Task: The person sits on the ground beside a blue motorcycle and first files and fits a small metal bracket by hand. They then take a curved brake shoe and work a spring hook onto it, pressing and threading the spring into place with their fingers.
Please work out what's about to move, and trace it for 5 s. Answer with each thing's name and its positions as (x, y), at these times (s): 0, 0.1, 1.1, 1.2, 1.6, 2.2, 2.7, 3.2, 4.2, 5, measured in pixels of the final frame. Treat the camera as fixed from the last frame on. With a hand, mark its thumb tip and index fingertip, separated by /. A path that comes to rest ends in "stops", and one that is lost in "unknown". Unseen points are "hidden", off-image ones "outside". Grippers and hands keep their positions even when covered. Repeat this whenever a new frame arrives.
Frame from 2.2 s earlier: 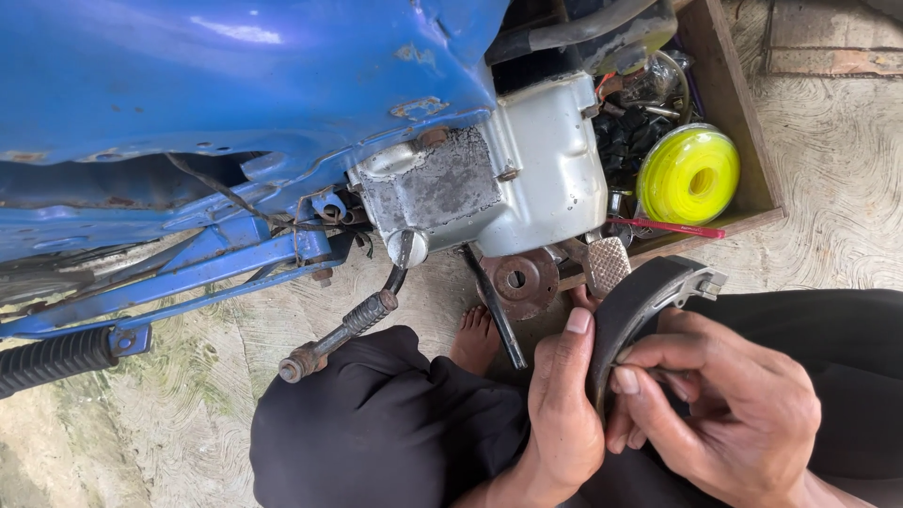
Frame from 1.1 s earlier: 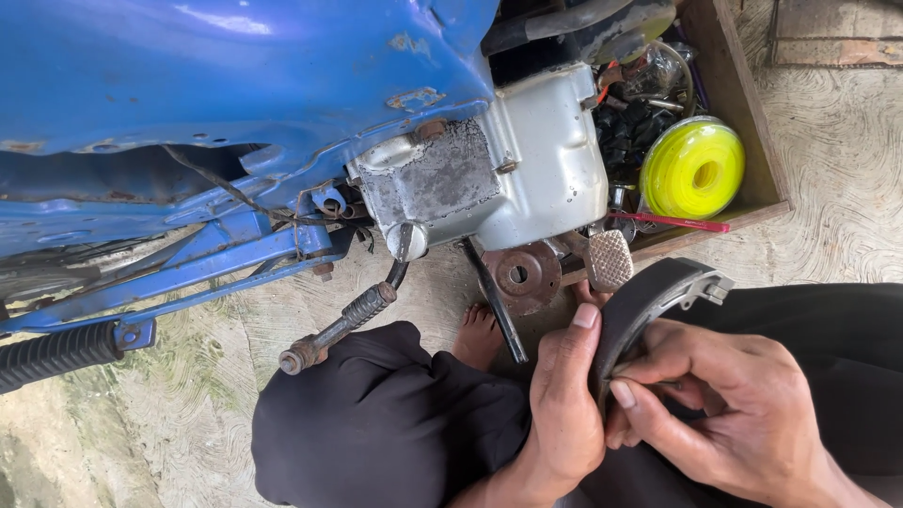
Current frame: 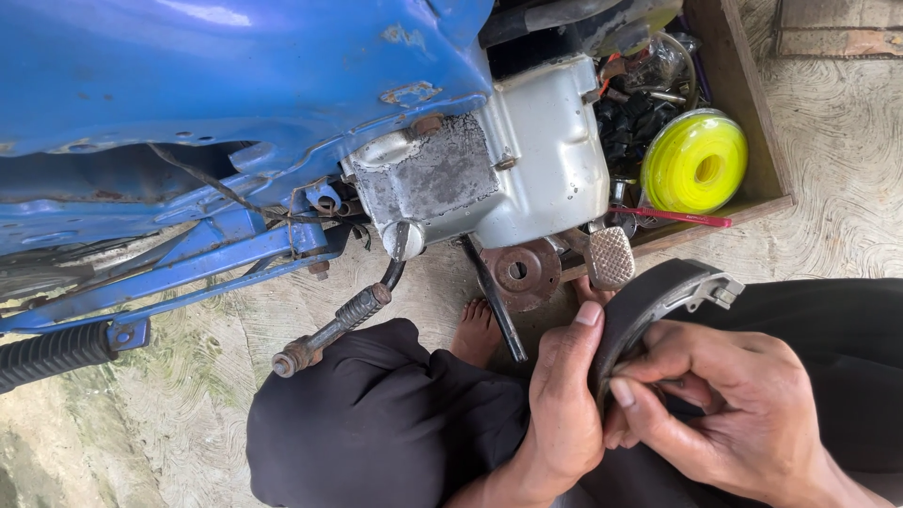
left hand: (584, 316)/(617, 369) (583, 314)/(630, 355) (577, 311)/(616, 378) (580, 313)/(630, 374) (576, 316)/(615, 386) (581, 317)/(625, 382) (577, 318)/(614, 382) (581, 317)/(625, 382) (582, 316)/(621, 375) (582, 316)/(617, 368)
right hand: (621, 395)/(636, 392) (622, 389)/(638, 384) (627, 363)/(647, 363) (624, 378)/(642, 375) (633, 369)/(653, 371) (626, 378)/(647, 379) (630, 373)/(649, 375) (626, 377)/(648, 377) (622, 386)/(641, 384) (621, 393)/(638, 394)

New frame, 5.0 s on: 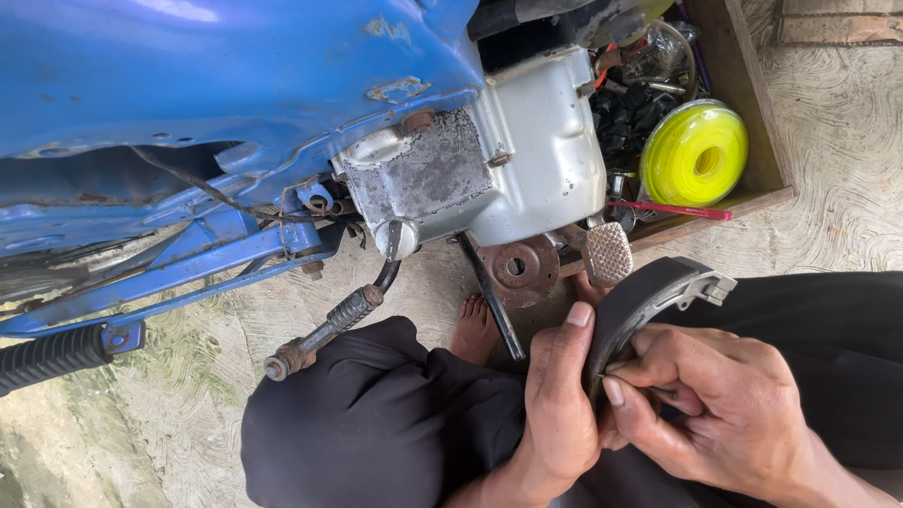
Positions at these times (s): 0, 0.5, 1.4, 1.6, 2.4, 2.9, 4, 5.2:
left hand: (575, 314)/(610, 366) (575, 318)/(609, 372) (570, 315)/(598, 375) (572, 319)/(591, 381) (570, 316)/(596, 371) (569, 311)/(597, 363) (567, 309)/(599, 364) (559, 321)/(592, 335)
right hand: (614, 392)/(631, 393) (610, 395)/(631, 401) (607, 397)/(628, 399) (607, 406)/(634, 412) (604, 399)/(624, 402) (606, 395)/(623, 396) (601, 385)/(623, 385) (597, 409)/(619, 405)

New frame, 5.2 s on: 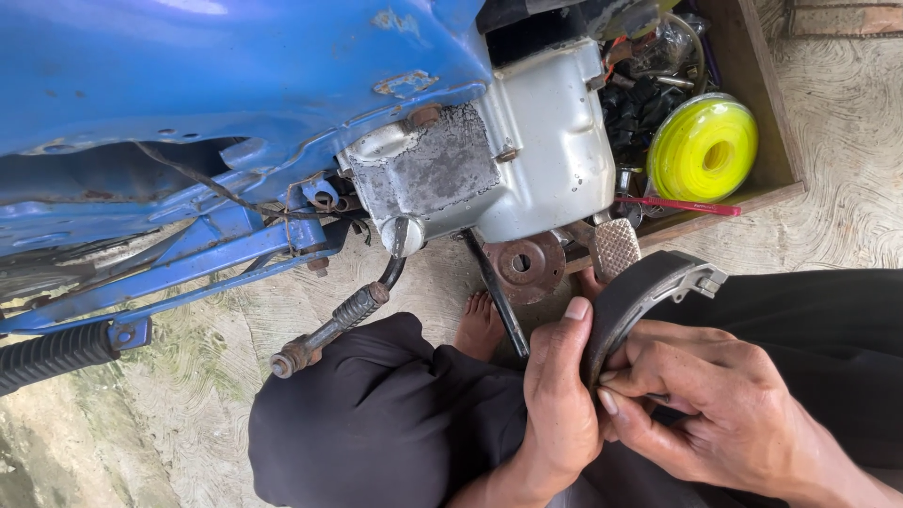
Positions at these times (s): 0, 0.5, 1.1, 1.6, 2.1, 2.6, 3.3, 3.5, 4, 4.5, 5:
curved brake shoe: (621, 299) (621, 297) (626, 299) (623, 289) (624, 291) (641, 283) (627, 289) (625, 285) (622, 285) (615, 281) (623, 281)
left hand: (567, 318)/(601, 332) (568, 316)/(602, 341) (574, 323)/(604, 331) (568, 315)/(601, 320) (571, 310)/(604, 312) (601, 315)/(652, 351) (575, 306)/(630, 352) (576, 304)/(632, 348) (573, 301)/(623, 349) (569, 300)/(622, 342) (575, 300)/(633, 338)
right hand: (607, 408)/(630, 405) (614, 399)/(629, 393) (610, 401)/(634, 402) (615, 397)/(633, 394) (619, 410)/(643, 406) (641, 400)/(652, 394) (619, 401)/(633, 393) (621, 396)/(631, 386) (619, 399)/(634, 395) (615, 389)/(629, 383) (621, 383)/(634, 377)

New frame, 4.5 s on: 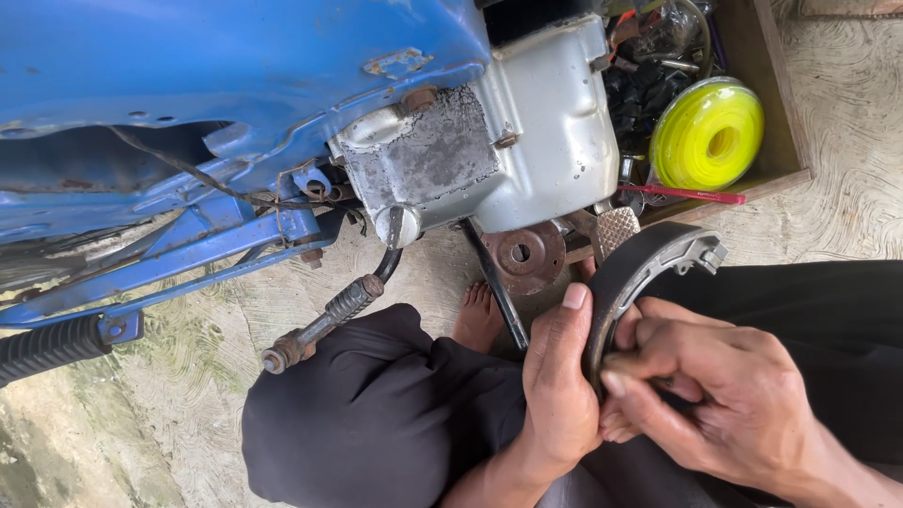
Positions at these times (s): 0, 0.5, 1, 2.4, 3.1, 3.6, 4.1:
left hand: (572, 294)/(626, 339) (578, 295)/(638, 334) (577, 296)/(632, 331) (580, 295)/(627, 340) (577, 290)/(623, 339) (576, 292)/(631, 328) (585, 294)/(653, 335)
right hand: (619, 386)/(633, 380) (625, 381)/(639, 375) (626, 384)/(638, 377) (628, 395)/(641, 390) (627, 394)/(635, 391) (628, 378)/(640, 372) (636, 363)/(653, 358)

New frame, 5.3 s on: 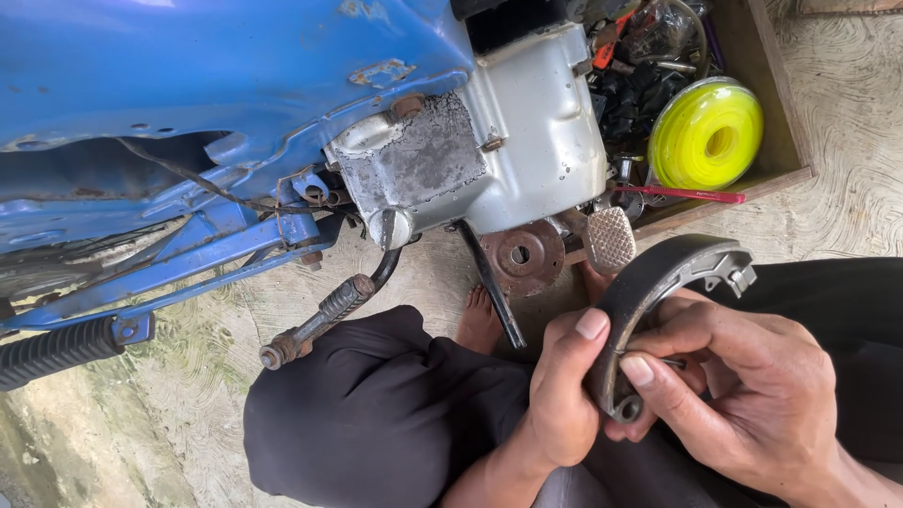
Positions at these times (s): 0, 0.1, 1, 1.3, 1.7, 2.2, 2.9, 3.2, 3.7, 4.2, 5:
curved brake shoe: (638, 284) (631, 288) (623, 283) (622, 283) (619, 284) (613, 274) (563, 234) (577, 230) (558, 224) (558, 224) (572, 225)
small thin metal piece: hidden hidden hidden hidden hidden hidden (581, 315) (565, 291) (595, 289) (636, 233) (551, 272)
left hand: (588, 318)/(654, 364) (584, 324)/(622, 352) (572, 302)/(612, 355) (571, 302)/(610, 338) (572, 307)/(608, 349) (566, 291)/(609, 330) (517, 266)/(565, 310) (527, 266)/(580, 252) (511, 244)/(553, 304) (512, 240)/(548, 302) (529, 253)/(566, 296)
right hand: (634, 374)/(645, 370) (631, 375)/(638, 369) (618, 367)/(620, 361) (621, 368)/(620, 354) (615, 372)/(616, 353) (609, 351)/(609, 337) (594, 326)/(581, 307) (579, 305)/(574, 289) (616, 300)/(617, 258) (653, 251)/(655, 230) (560, 280)/(562, 272)

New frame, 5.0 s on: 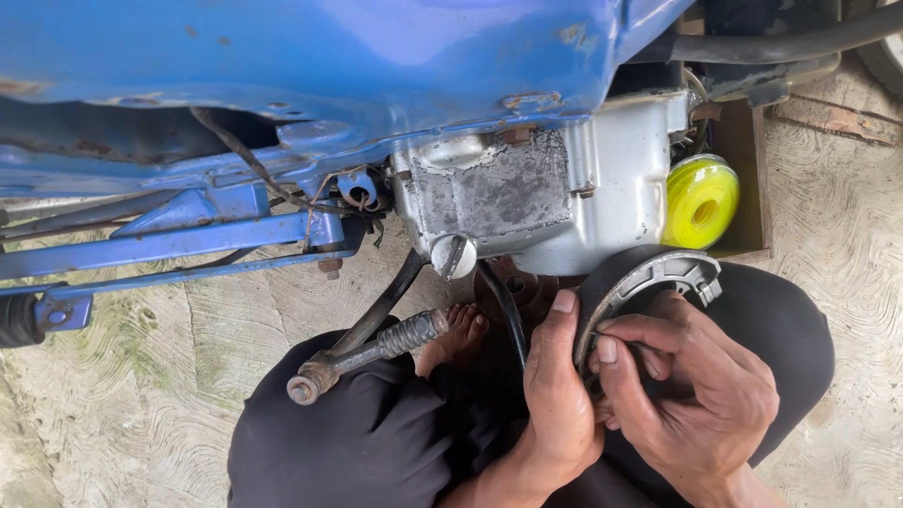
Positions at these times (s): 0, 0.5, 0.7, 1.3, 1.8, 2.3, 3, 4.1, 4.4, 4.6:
left hand: (561, 302)/(601, 358) (562, 305)/(620, 341) (563, 307)/(619, 352) (559, 309)/(609, 365) (560, 314)/(612, 354) (563, 314)/(618, 363) (593, 345)/(589, 329) (568, 334)/(601, 323) (562, 321)/(616, 339) (571, 335)/(602, 320)
right hand: (606, 344)/(611, 337) (605, 353)/(611, 349) (606, 355)/(612, 350) (603, 355)/(609, 348) (600, 362)/(610, 355) (606, 356)/(616, 347) (604, 368)/(611, 361) (599, 356)/(610, 353) stops

